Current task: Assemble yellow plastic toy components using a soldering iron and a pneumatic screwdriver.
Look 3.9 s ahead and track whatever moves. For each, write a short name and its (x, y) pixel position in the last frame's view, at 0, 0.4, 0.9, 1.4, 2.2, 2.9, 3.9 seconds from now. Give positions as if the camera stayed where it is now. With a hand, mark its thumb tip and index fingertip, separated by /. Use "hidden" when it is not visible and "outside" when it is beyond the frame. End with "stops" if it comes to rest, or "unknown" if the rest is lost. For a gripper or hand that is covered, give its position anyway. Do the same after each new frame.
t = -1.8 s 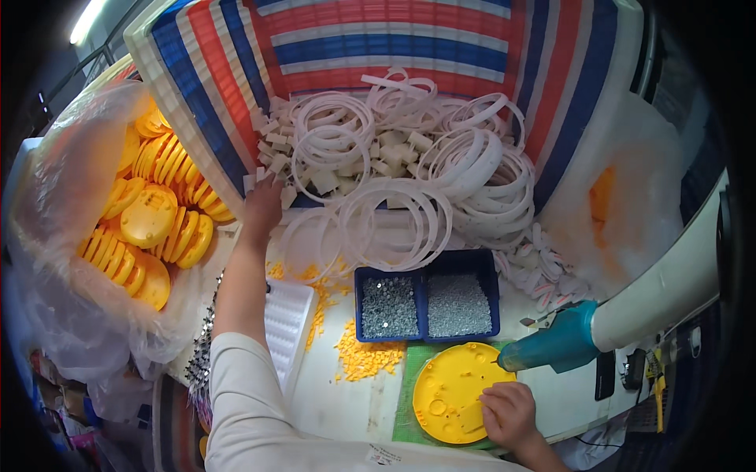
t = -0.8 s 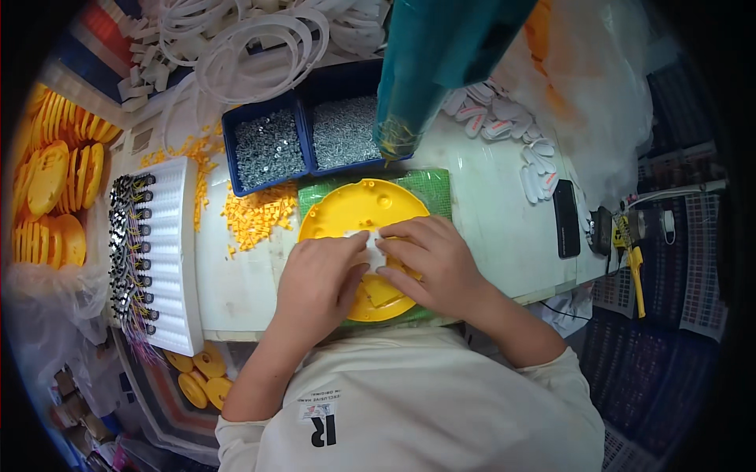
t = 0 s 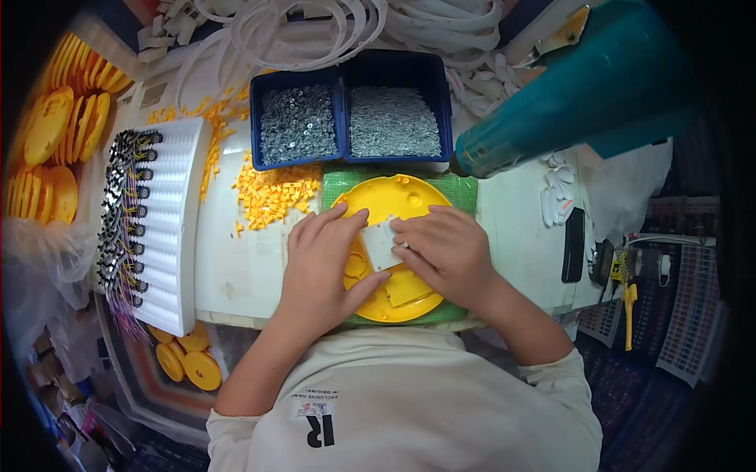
left hand: (378, 276)/(364, 216) (372, 276)/(388, 224) (377, 190)/(386, 157) (375, 129)/(369, 120) (364, 236)/(362, 228) (365, 127)/(363, 115) (361, 270)/(360, 259)
right hand: (402, 254)/(403, 244) (447, 205)/(442, 185) (402, 123)/(404, 114) (445, 182)/(444, 171) (407, 226)/(408, 217) (403, 128)/(404, 116) (420, 271)/(419, 261)

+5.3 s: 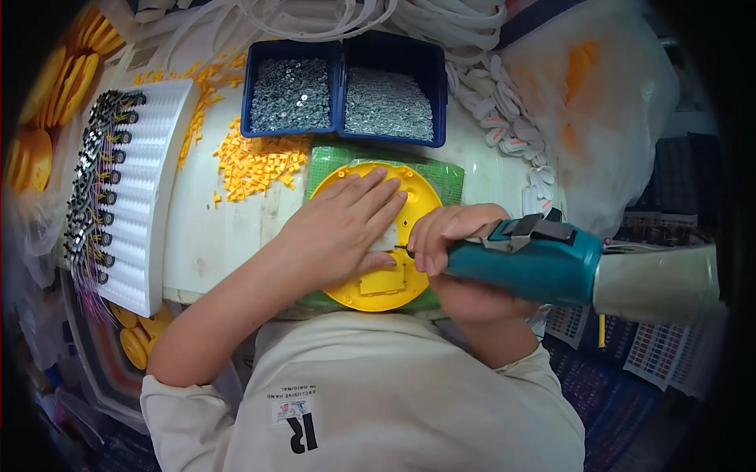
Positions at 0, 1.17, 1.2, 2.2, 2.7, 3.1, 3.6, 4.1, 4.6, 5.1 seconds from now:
teal pneumatic screwdriver: (520, 262) (506, 198) (506, 197) (507, 159) (488, 285) (505, 255) (527, 202) (475, 190) (582, 133) (572, 108)
left hand: (391, 260)/(398, 193) (359, 309)/(366, 251) unknown
right hand: (534, 270)/(445, 225) (542, 209)/(426, 162) (541, 207)/(426, 160) (566, 182)/(380, 97) (383, 280)/(372, 265) (517, 261)/(391, 213) (579, 221)/(417, 125) (495, 206)/(368, 170) (654, 192)/(516, 53) (529, 192)/(525, 162)

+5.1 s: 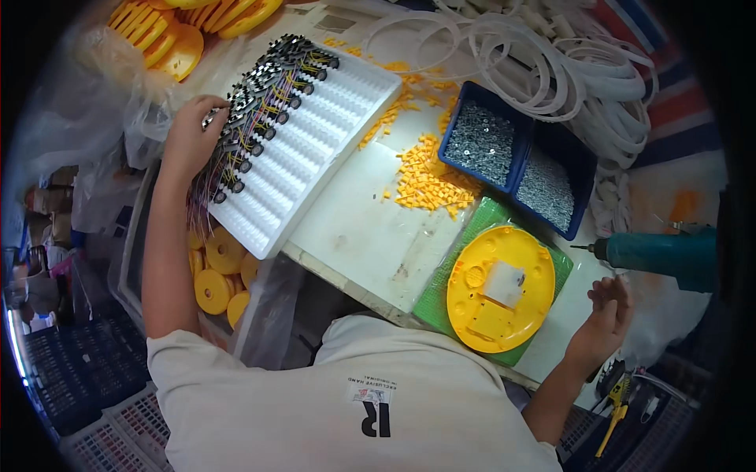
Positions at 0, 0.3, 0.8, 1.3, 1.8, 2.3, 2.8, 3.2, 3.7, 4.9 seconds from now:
teal pneumatic screwdriver: (664, 255) (664, 255) (664, 255) (664, 255) (664, 255) (664, 255) (664, 255) (665, 267) (618, 324) (594, 275)
small speaker with wired circuit board: hidden hidden (212, 166) (480, 279) (474, 271) (472, 275) stops
left hand: (222, 111)/(224, 106) (219, 151)/(216, 139) (226, 152)/(224, 141) (477, 259)/(480, 238) (459, 250)/(458, 233) (478, 158)/(480, 137) (474, 146)/(468, 137) (473, 247)/(477, 236) (476, 299)/(480, 288) (466, 140)/(464, 130)
right hand: (611, 301)/(617, 276) (595, 300)/(600, 276) (540, 312)/(541, 286) (472, 309)/(444, 295) (469, 286)/(482, 271) (473, 288)/(480, 274) (572, 312)/(621, 290) (690, 317)/(643, 211) (646, 358)/(593, 267) (624, 309)/(564, 223)

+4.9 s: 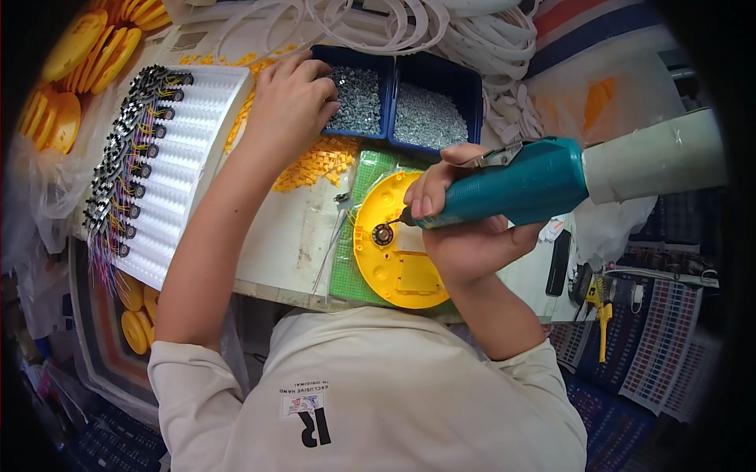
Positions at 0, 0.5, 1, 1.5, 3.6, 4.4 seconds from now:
teal pneumatic screwdriver: (508, 186) (498, 188) (476, 194) (549, 231) (546, 199) (546, 115)
left hand: (332, 103)/(328, 94) (375, 257)/(373, 249) (386, 275)/(380, 265) (376, 245)/(378, 236) (352, 243)/(341, 206) (307, 236)/(322, 222)
right hand: (560, 212)/(450, 144) (547, 214)/(436, 149) (506, 204)/(398, 173) (577, 251)/(472, 179) (574, 242)/(470, 148) (523, 296)/(524, 277)

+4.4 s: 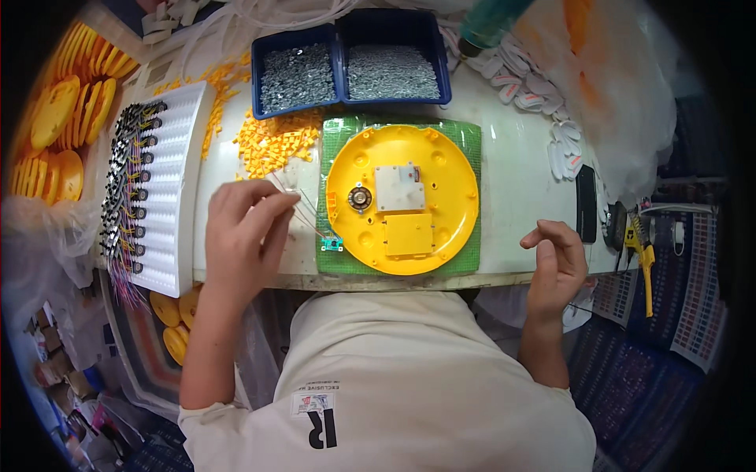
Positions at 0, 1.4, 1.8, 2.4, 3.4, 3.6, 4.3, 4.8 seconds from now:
small speaker with wired circuit board: (347, 212) (356, 187) (361, 178) stops
yellow soldering iron: (645, 260) (609, 284) (491, 260) (465, 248) (483, 252) (490, 252) (514, 272) (502, 281)
left hand: (283, 218)/(291, 201) (360, 260)/(372, 256) (370, 221)/(373, 213) (372, 207)/(371, 206) (372, 206)/(371, 205) (369, 206)/(367, 204) (383, 198)/(392, 179) (415, 228)/(420, 219)
right hand: (542, 245)/(538, 222) (607, 285)/(617, 273) (471, 281)/(494, 246) (458, 275)/(481, 243) (479, 286)/(507, 248) (489, 288)/(516, 246) (516, 302)/(535, 264) (487, 312)/(510, 285)

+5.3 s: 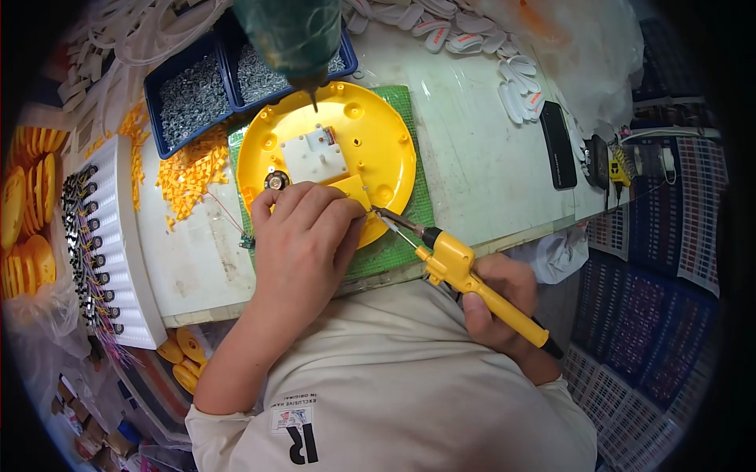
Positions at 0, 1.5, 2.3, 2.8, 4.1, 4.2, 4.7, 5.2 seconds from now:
round yellow plastic toy base: (326, 168) (324, 169) (332, 205) stops
small speaker with wired circuit board: (275, 183) (289, 220) (263, 238) (281, 213) (299, 199) stops
yellow soldering iron: (461, 269) (445, 154) (441, 179) (429, 185) (444, 237) (443, 237) (442, 237) (472, 212)
left hand: (353, 223)/(355, 213) (293, 234)/(303, 186) (144, 233)/(144, 229) (368, 240)/(370, 222) (320, 185)/(307, 184) stops
right hand: (461, 298)/(481, 263) (409, 186)/(428, 130) (424, 206)/(432, 157) (395, 226)/(416, 180) (452, 253)/(451, 211) (450, 254)/(450, 213) (450, 254)/(449, 215) (481, 228)/(473, 195)

